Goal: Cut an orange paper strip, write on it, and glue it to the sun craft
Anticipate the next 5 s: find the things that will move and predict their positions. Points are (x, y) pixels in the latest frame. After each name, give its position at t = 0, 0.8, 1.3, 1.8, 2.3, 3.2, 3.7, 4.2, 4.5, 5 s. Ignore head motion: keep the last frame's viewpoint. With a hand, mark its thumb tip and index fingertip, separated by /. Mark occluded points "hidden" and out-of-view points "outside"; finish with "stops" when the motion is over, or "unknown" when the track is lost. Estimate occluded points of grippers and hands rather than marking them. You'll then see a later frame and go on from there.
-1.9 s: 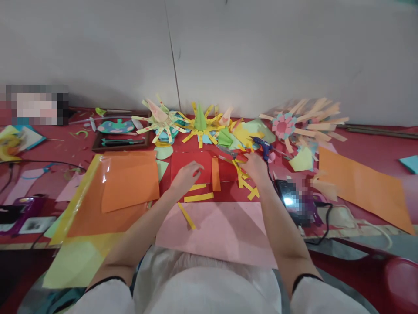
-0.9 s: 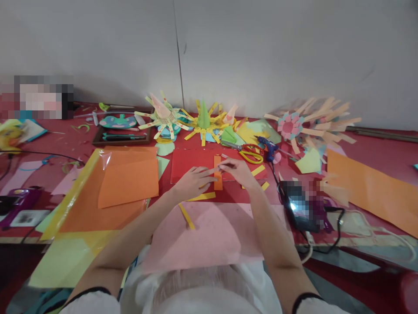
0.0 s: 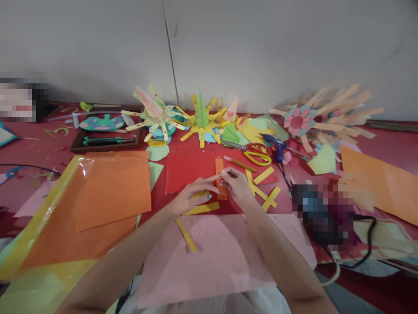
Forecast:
gold pen: (240, 164) (240, 164) (240, 164) (240, 164) (240, 164) (240, 164) (239, 163) (254, 159) (258, 159) (262, 160)
short yellow paper strip: (250, 181) (250, 181) (250, 181) (250, 181) (250, 181) (250, 181) (248, 183) (235, 184) stops
left hand: (211, 196)/(219, 193) (196, 180)/(192, 174) (195, 181)/(193, 175) (196, 180)/(195, 174) (204, 185)/(201, 183) (197, 181)/(193, 179) (199, 184)/(198, 180) (209, 189)/(214, 185) (218, 213)/(227, 207) (216, 199)/(223, 183)
right hand: (221, 171)/(224, 176) (223, 172)/(223, 178) (216, 187)/(218, 173) (215, 179)/(213, 178) (206, 189)/(205, 194) (216, 178)/(213, 180) (249, 162)/(251, 156) (256, 160)/(255, 160) (259, 165)/(262, 160) (263, 159)/(265, 159)

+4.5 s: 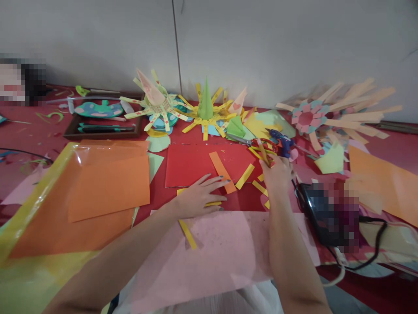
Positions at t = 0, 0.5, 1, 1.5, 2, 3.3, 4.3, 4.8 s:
orange paper strip: (222, 172) (218, 168) (220, 161) (215, 159) (206, 170) (218, 169) (220, 174) (220, 174)
gold pen: (264, 154) (268, 156) (259, 173) (251, 174) (243, 178) hidden (231, 188) (228, 189)
left hand: (221, 209)/(230, 203) (219, 194)/(228, 177) (191, 163)/(200, 155) (189, 161)/(198, 155) (207, 175)/(208, 160) (177, 164)/(187, 149) (224, 189)/(226, 175) (213, 191)/(213, 174)
right hand: (265, 160)/(267, 155) (270, 154)/(271, 155) (249, 157)/(244, 157) (230, 166)/(236, 162) (222, 172)/(229, 169) unknown

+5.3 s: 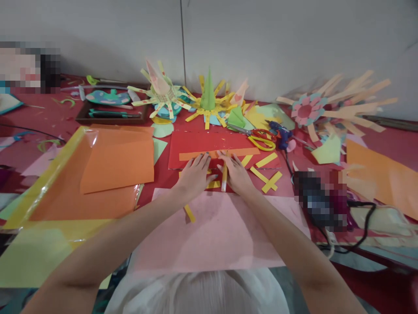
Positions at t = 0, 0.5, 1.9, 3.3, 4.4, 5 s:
gold pen: (225, 175) (226, 172) (229, 150) (263, 127) (253, 132) (221, 151)
left hand: (215, 173)/(211, 158) (203, 174)/(193, 158) (200, 176)/(191, 162) (199, 174)/(193, 162) (199, 173)/(192, 160) (201, 177)/(195, 160)
right hand: (219, 167)/(215, 155) (221, 165)/(218, 154) (223, 144)/(227, 144) (251, 120)/(262, 123) (251, 131)/(255, 127) (208, 132)/(206, 145)

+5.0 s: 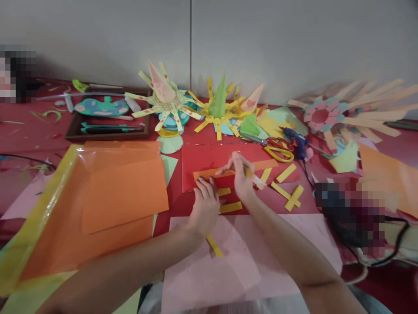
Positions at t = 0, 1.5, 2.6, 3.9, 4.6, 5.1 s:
gold pen: (249, 174) (222, 174) (226, 174) (229, 175) (231, 174) (233, 174)
left hand: (218, 197)/(210, 178) (206, 201)/(209, 187) stops
right hand: (232, 152)/(228, 165) (203, 164)/(210, 177) (207, 165)/(216, 178) (212, 164)/(220, 176) stops

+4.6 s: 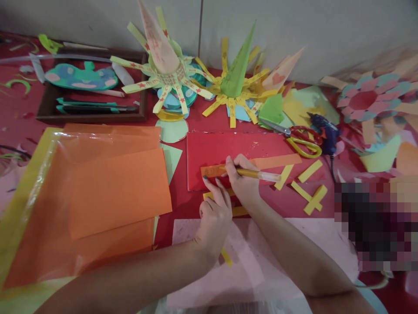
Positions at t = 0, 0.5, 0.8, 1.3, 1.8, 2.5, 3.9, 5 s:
gold pen: (251, 174) (253, 174) (257, 172) (257, 172) (257, 170) (264, 154) (278, 165) (277, 170)
left hand: (218, 199)/(220, 182) (217, 199)/(221, 182) (223, 199)/(222, 180) (223, 199)/(219, 181) (225, 197)/(218, 181) (229, 192)/(218, 176) (239, 202)/(240, 185) (238, 201)/(240, 186)
right hand: (228, 158)/(236, 174) (229, 158)/(237, 174) (233, 158)/(241, 173) (233, 157)/(241, 173) (235, 158)/(245, 173) (243, 147)/(249, 158) (262, 153)/(250, 171) (250, 157)/(257, 173)

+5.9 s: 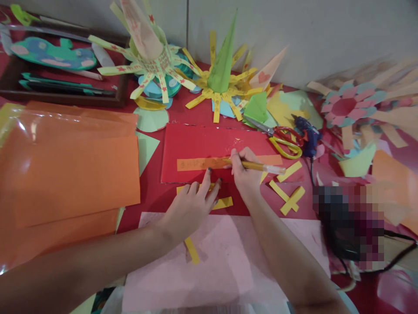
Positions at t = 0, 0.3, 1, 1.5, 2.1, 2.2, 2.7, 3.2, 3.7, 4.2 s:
gold pen: (255, 166) (252, 166) (260, 162) (255, 167) (254, 165) (255, 164) (258, 164) (259, 164) (260, 163) (263, 161)
left hand: (212, 198)/(217, 182) (210, 198)/(216, 183) (216, 198)/(216, 176) (215, 196)/(209, 174) stops
right hand: (232, 150)/(237, 166) (232, 152)/(237, 168) (241, 145)/(239, 160) (230, 151)/(230, 167) (234, 148)/(237, 165) (234, 149)/(237, 166) (236, 147)/(241, 166) (240, 148)/(247, 165) (240, 147)/(244, 165) (242, 149)/(247, 166)

